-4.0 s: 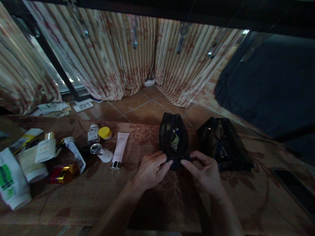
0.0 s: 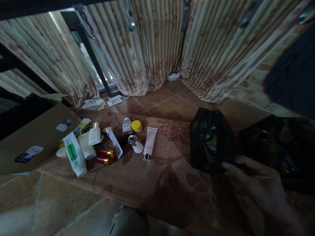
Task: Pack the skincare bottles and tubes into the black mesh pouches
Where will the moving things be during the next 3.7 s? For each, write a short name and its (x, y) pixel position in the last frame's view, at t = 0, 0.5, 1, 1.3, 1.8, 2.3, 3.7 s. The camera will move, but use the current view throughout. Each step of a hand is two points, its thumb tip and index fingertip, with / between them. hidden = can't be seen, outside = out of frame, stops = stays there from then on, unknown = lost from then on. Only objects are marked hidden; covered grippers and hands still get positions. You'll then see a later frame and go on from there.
right hand: (222, 165)/(227, 166) (223, 167)/(230, 169) (223, 166)/(227, 169) (223, 166)/(229, 170) (212, 171)/(208, 165) (210, 168)/(206, 168) (210, 171)/(206, 167)

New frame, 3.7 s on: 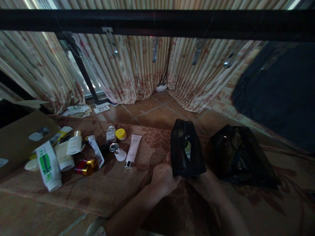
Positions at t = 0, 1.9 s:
left hand: (179, 175)/(172, 152) (171, 179)/(170, 151)

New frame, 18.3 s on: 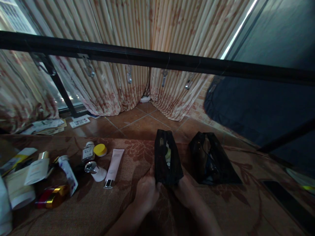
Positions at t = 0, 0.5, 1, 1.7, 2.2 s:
black mesh pouch: (167, 157) (168, 157) (175, 160) (188, 156) (188, 155)
left hand: (157, 183)/(155, 164) (159, 184)/(157, 166) (167, 186)/(166, 178) (183, 183)/(180, 173) (185, 184)/(182, 181)

